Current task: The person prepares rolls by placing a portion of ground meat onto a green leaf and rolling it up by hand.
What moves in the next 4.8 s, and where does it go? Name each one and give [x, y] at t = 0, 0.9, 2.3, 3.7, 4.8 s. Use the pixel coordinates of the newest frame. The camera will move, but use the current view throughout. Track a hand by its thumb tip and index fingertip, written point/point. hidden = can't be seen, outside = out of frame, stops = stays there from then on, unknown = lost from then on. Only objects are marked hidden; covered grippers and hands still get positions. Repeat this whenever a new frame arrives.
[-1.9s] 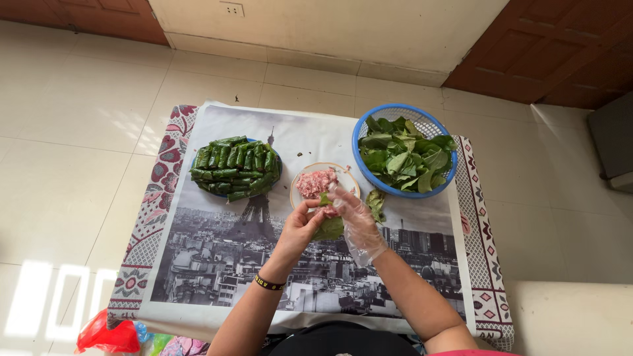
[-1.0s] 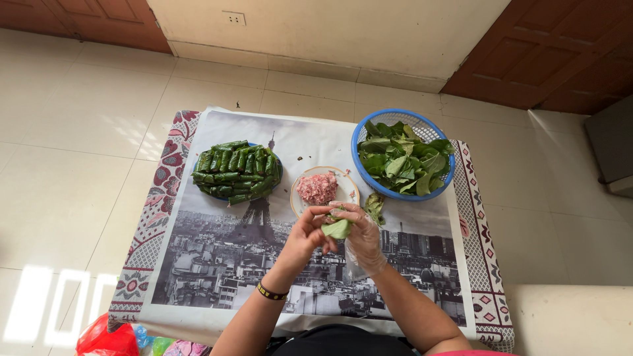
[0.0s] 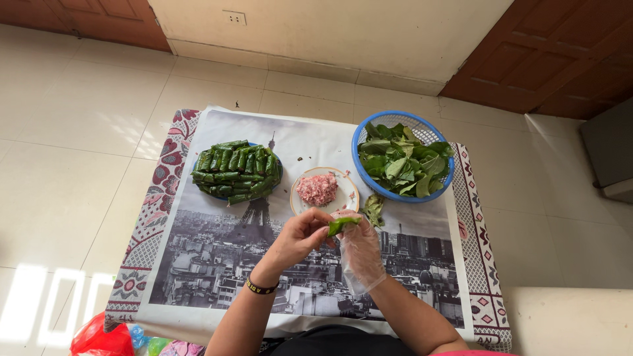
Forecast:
green leaf roll with meat filling: [343, 224] [342, 187] [342, 192] [288, 203] [223, 190]
left hand: [328, 230]/[334, 223] [336, 197]/[333, 189] [335, 199]/[333, 192] [280, 203]/[281, 199] [220, 180]/[214, 186]
right hand: [351, 223]/[340, 219] [347, 195]/[344, 188] [342, 194]/[343, 190] [298, 211]/[301, 203] [302, 220]/[300, 214]

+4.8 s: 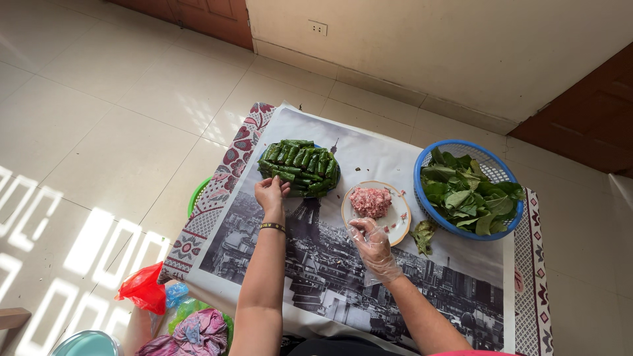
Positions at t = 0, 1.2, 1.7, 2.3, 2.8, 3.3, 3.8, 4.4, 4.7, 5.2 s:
green leaf roll with meat filling: [278, 184] [283, 192] [292, 191] [293, 191] hidden hidden hidden hidden hidden hidden
left hand: [277, 175]/[271, 179] [284, 186]/[282, 190] [298, 190]/[295, 190] [302, 197]/[300, 189] [309, 201]/[303, 187] [328, 208]/[326, 204] [335, 213]/[335, 209] [338, 233]/[340, 222] [339, 242]/[344, 230] [364, 234]/[365, 229]
right hand: [352, 230]/[352, 223] [364, 233]/[362, 228] [364, 234]/[363, 229] [363, 234]/[362, 229] [379, 229]/[378, 223] [429, 199]/[431, 190] [471, 190]/[473, 184] [479, 179]/[476, 170] [437, 172]/[444, 170] [467, 177]/[465, 177]

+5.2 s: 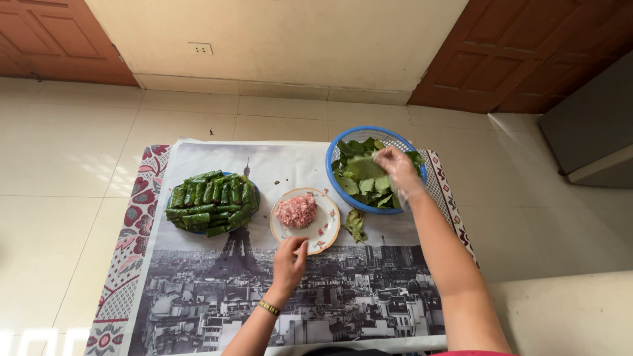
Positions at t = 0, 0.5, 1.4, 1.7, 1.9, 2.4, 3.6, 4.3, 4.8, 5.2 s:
broad green wrapping leaf: [364, 168] [340, 229] [327, 239] [329, 242] [313, 236] [316, 240] [311, 234] [315, 230] [307, 228] [299, 226]
glossy dark green leaf: hidden [341, 227] [330, 241] [337, 239] [347, 201] [355, 171] hidden hidden hidden hidden
green leaf: hidden hidden hidden hidden hidden [386, 180] [315, 226] [317, 228] [307, 226] [298, 224]
left hand: [305, 243]/[305, 238] [332, 223]/[335, 220] [310, 230]/[312, 224] [319, 229]/[318, 227] [297, 224]/[297, 223] [302, 228]/[293, 216] [294, 219]/[291, 211] [304, 226]/[290, 208] [301, 224]/[282, 205] [302, 224]/[273, 205]
right hand: [378, 159]/[377, 160] [345, 228]/[345, 208] [342, 224]/[331, 226] [343, 220]/[336, 223] [361, 193]/[358, 194] [389, 180]/[383, 168] [318, 253]/[307, 242] [313, 233]/[311, 219] [317, 235]/[314, 211] [305, 237]/[305, 212]

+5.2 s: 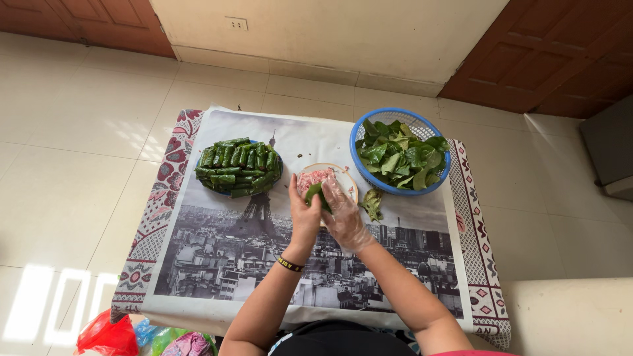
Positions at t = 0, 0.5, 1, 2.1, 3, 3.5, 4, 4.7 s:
broad green wrapping leaf: [316, 196] [317, 203] [288, 209] [304, 204] [319, 213] [315, 213] [310, 209] [307, 209]
green leaf: [315, 194] [316, 198] [288, 207] [302, 201] hidden hidden hidden hidden
portion of pink ground meat: hidden hidden hidden [322, 189] [321, 199] [315, 201] [308, 199] [304, 199]
left hand: [319, 195]/[293, 174] [317, 199]/[317, 193] [287, 205]/[293, 202] [303, 199]/[306, 196] [322, 202]/[326, 198] [317, 200]/[318, 198] [311, 203]/[313, 195] [308, 201]/[310, 196]
right hand: [322, 205]/[324, 182] [325, 199]/[322, 201] [321, 209]/[319, 213] [318, 186]/[320, 186] [322, 206]/[318, 184] [324, 204]/[323, 197] [325, 200]/[322, 187] [330, 188]/[332, 185]

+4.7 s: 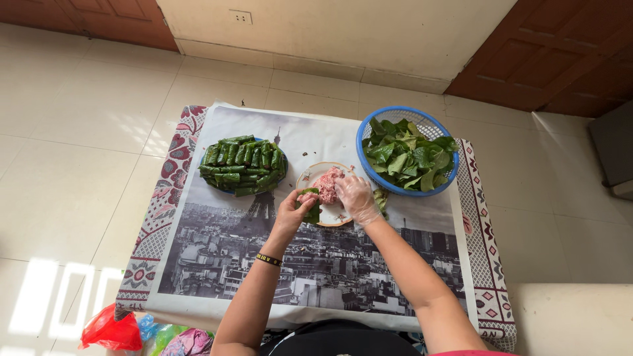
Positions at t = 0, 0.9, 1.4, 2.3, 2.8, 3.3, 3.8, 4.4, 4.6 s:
broad green wrapping leaf: [311, 208] [323, 209] [324, 217] [323, 213] [321, 213] [318, 211] [314, 207] [324, 215] [324, 214]
portion of pink ground meat: [308, 198] hidden hidden [322, 198] [319, 197] [317, 197] [311, 193] hidden hidden
left hand: [312, 200]/[314, 194] [322, 208]/[324, 192] [321, 202]/[328, 198] [319, 199]/[322, 192] [316, 199]/[320, 193] [315, 200]/[317, 194] [309, 197]/[310, 187] [318, 201]/[322, 194] [312, 196]/[323, 192]
right hand: [334, 186]/[336, 183] [317, 202]/[322, 194] [323, 203]/[323, 194] [335, 193]/[331, 187] [331, 200]/[329, 191] [333, 200]/[330, 197] [336, 198]/[337, 189] [328, 202]/[326, 197] [329, 202]/[328, 198]

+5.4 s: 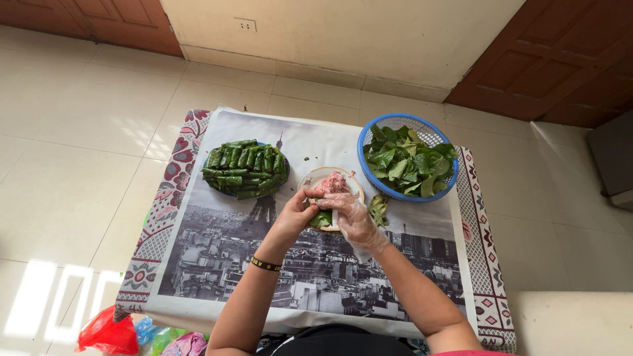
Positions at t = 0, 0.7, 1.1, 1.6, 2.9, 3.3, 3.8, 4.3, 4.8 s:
broad green wrapping leaf: [321, 217] [329, 201] [330, 204] [331, 202] [291, 216] [252, 193] stops
left hand: [317, 204]/[320, 196] [328, 205]/[326, 202] [330, 211]/[326, 207] [332, 208]/[327, 205] [283, 217]/[282, 211] [250, 200]/[242, 196] stops
right hand: [335, 210]/[323, 203] [336, 209]/[336, 202] [339, 207]/[340, 204] [339, 205]/[341, 201] [300, 214]/[300, 212] [258, 192]/[257, 189] [262, 196]/[256, 194] [262, 195]/[255, 193] [257, 194]/[251, 190]

